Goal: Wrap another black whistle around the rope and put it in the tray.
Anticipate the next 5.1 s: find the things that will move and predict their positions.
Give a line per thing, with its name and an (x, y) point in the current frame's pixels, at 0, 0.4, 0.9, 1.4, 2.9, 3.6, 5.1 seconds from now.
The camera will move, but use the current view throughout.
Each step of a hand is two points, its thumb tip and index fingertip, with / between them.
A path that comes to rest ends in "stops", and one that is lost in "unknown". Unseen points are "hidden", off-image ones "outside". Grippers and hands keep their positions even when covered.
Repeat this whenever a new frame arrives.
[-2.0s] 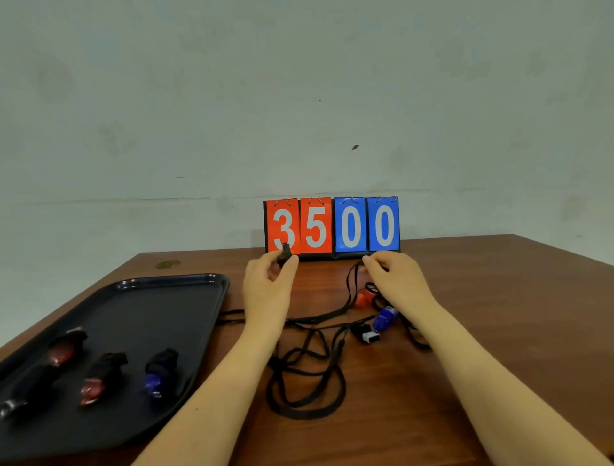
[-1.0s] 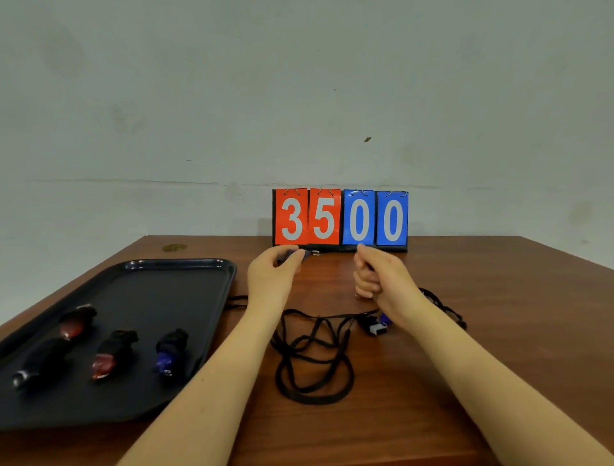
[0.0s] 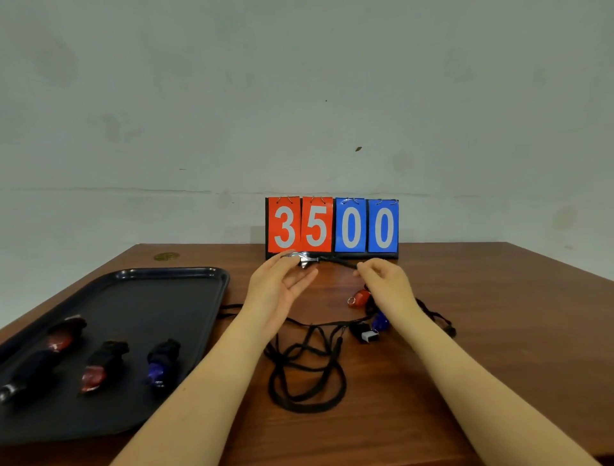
black whistle with black cord: (301, 258) (298, 273) (298, 282) (290, 275) (313, 289) (309, 289) (320, 275)
left hand: (300, 255)/(301, 246) (291, 267)/(292, 259) (298, 279)/(298, 268) (285, 271)/(282, 267) (311, 282)/(315, 270) (307, 284)/(312, 272) (308, 273)/(312, 263)
right hand: (360, 261)/(351, 272) (309, 307)/(307, 314) (313, 298)/(305, 306) (308, 311)/(301, 318) (316, 302)/(309, 312) (329, 286)/(319, 297) (319, 296)/(307, 288)

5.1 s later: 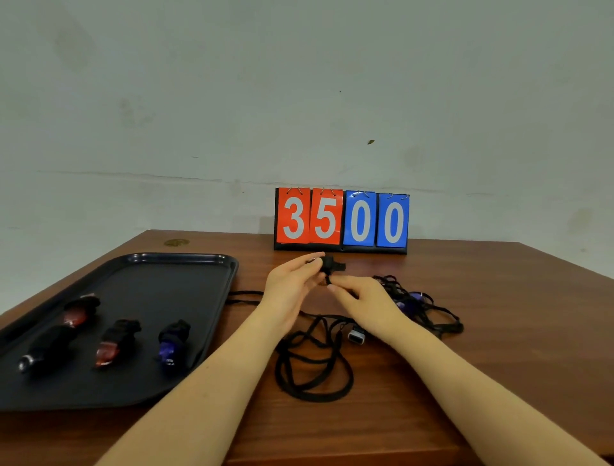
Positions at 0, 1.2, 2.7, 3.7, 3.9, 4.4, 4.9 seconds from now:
black whistle with black cord: (329, 265) (341, 260) (340, 289) (315, 261) (319, 270) (328, 277) (329, 275)
left hand: (317, 263)/(321, 253) (329, 261)/(339, 251) (336, 278)/(346, 271) (305, 259)/(306, 252) (310, 262)/(312, 255) (320, 266)/(326, 265) (319, 262)/(326, 259)
right hand: (327, 285)/(315, 278) (347, 262)/(340, 270) (346, 263)/(346, 285) (331, 280)/(321, 285) (332, 278)/(324, 276) (339, 274)/(336, 272) (343, 267)/(336, 267)

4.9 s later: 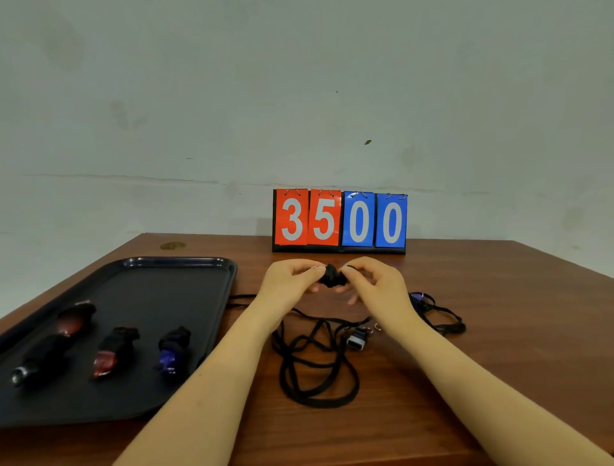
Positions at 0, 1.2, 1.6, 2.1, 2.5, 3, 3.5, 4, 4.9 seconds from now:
black whistle with black cord: (331, 277) (328, 266) (324, 261) (322, 268) (324, 263) (338, 273) (341, 278) (336, 283) (336, 287)
left hand: (320, 264)/(328, 261) (320, 246)/(336, 263) (323, 245)/(338, 252) (318, 255)/(331, 266) (321, 249)/(340, 254) (337, 258)/(337, 263) (335, 263)/(342, 274) (331, 267)/(336, 276) (331, 270)/(342, 279)

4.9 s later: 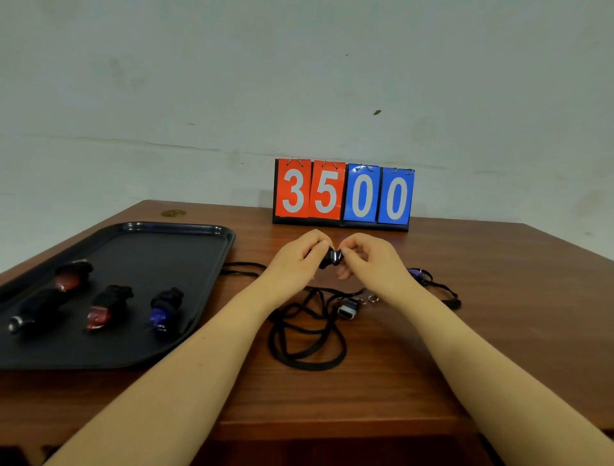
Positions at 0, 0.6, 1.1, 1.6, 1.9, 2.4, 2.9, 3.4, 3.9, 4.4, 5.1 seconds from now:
black whistle with black cord: (331, 258) (333, 250) (326, 247) (331, 251) (332, 249) (330, 244) (323, 245) (319, 243) (318, 244) (321, 245) (350, 230)
left hand: (327, 240)/(337, 249) (332, 233)/(341, 242) (324, 229)/(334, 235) (328, 235)/(335, 242) (330, 233)/(337, 243) (328, 227)/(336, 237) (322, 223)/(335, 235) (315, 223)/(333, 226) (318, 230)/(331, 229) (319, 230)/(331, 228) (315, 229)/(322, 223)
right hand: (342, 249)/(334, 252) (339, 237)/(333, 237) (332, 239)/(332, 237) (334, 243)/(339, 250) (336, 243)/(339, 245) (342, 233)/(338, 234) (332, 238)/(325, 232) (327, 235)/(327, 224) (326, 239)/(320, 236) (321, 247)/(324, 230) (348, 230)/(356, 215)

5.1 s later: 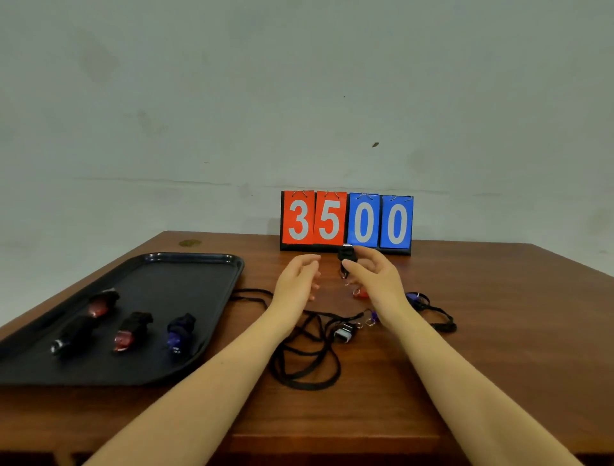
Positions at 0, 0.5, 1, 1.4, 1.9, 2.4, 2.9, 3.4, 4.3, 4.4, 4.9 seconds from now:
black whistle with black cord: (346, 258) (272, 233) (176, 270) (157, 294) (152, 298) (154, 303) stops
black whistle with black cord: (344, 332) (344, 332) (344, 332) (344, 332) (344, 332) (344, 332) (344, 332) (344, 314) (305, 254) (304, 255) (299, 251)
left hand: (313, 259)/(320, 253) (202, 245)/(217, 241) (47, 306)/(64, 300) (44, 302)/(65, 300) (32, 316)/(62, 300) (96, 258)/(97, 267) (331, 307)/(322, 312) (342, 314)/(340, 316) (297, 249)/(305, 257) (299, 251)/(303, 254) (296, 247)/(298, 245)
right hand: (344, 259)/(352, 244) (269, 234)/(271, 219) (172, 273)/(174, 271) (142, 292)/(159, 299) (138, 296)/(170, 302) (252, 281)/(254, 288) (343, 307)/(339, 310) (354, 304)/(346, 308) (353, 253)/(345, 264) (354, 245)/(345, 257) (377, 242)/(371, 251)

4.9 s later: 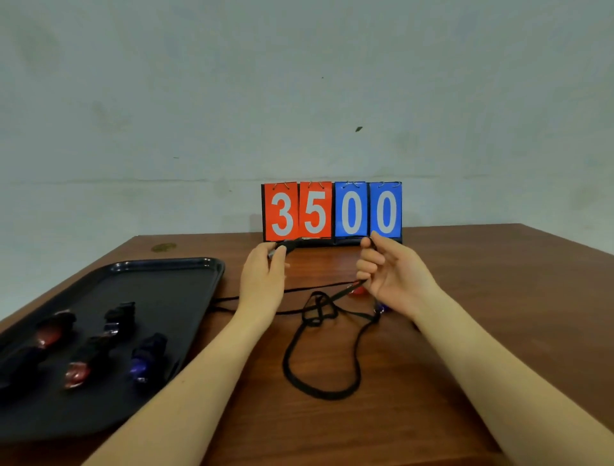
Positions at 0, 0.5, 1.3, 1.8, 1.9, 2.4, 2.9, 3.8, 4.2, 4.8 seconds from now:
black whistle with black cord: (283, 249) (283, 260) (250, 257) (301, 253) (303, 250) (280, 257) (302, 281) (302, 276) (330, 295) (323, 265)
left hand: (280, 245)/(283, 242) (280, 255)/(278, 251) (245, 256)/(252, 256) (291, 254)/(301, 250) (295, 249)/(303, 245) (283, 260)/(285, 252) (301, 274)/(301, 263) (296, 270)/(298, 258) (330, 288)/(339, 278) (314, 267)/(323, 256)
right hand: (369, 233)/(364, 244) (364, 248)/(359, 246) (442, 220)/(430, 225) (314, 292)/(322, 253) (311, 294)/(313, 264) (346, 255)/(349, 278) (341, 271)/(332, 282) (315, 294)/(308, 301) (344, 262)/(340, 277) (331, 274)/(322, 289)

